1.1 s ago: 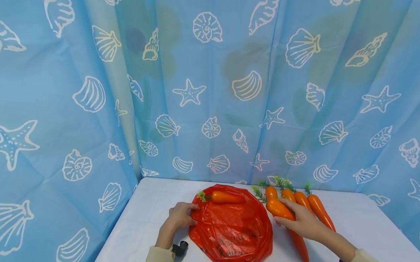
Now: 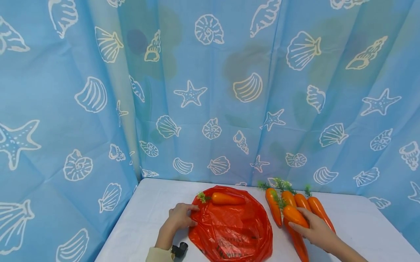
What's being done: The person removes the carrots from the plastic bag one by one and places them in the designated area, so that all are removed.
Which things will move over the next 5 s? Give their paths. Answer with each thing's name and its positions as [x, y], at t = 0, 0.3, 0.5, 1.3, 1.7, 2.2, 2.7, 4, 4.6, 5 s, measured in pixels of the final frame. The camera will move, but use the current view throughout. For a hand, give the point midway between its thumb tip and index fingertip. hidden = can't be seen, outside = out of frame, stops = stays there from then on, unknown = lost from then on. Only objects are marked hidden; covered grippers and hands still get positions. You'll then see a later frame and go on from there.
orange carrot with green top: [299, 221] [303, 218] [305, 221] [312, 227] [316, 232] [315, 235] [315, 237] [310, 235] stops
right hand: [291, 213] [296, 212] [301, 214] [308, 222] [312, 229] [312, 233] [312, 230] [279, 205] [259, 196] [244, 196]

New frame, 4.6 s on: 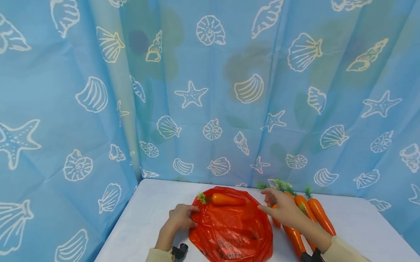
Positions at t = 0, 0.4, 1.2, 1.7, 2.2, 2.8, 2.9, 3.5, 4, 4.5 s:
orange carrot with light green top: [227, 200] [227, 200] [227, 200] [225, 200] [224, 200] [221, 213] [221, 214] [224, 217] [222, 221] [218, 219]
right hand: [260, 198] [244, 197] [227, 201] [221, 201] [218, 200] [215, 211] [215, 212] [216, 216] [213, 218] [212, 212]

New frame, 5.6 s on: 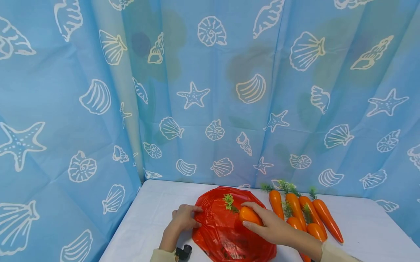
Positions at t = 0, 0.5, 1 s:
orange carrot with light green top: [253, 219] [282, 223] [301, 222]
right hand: [243, 210] [272, 213] [289, 212]

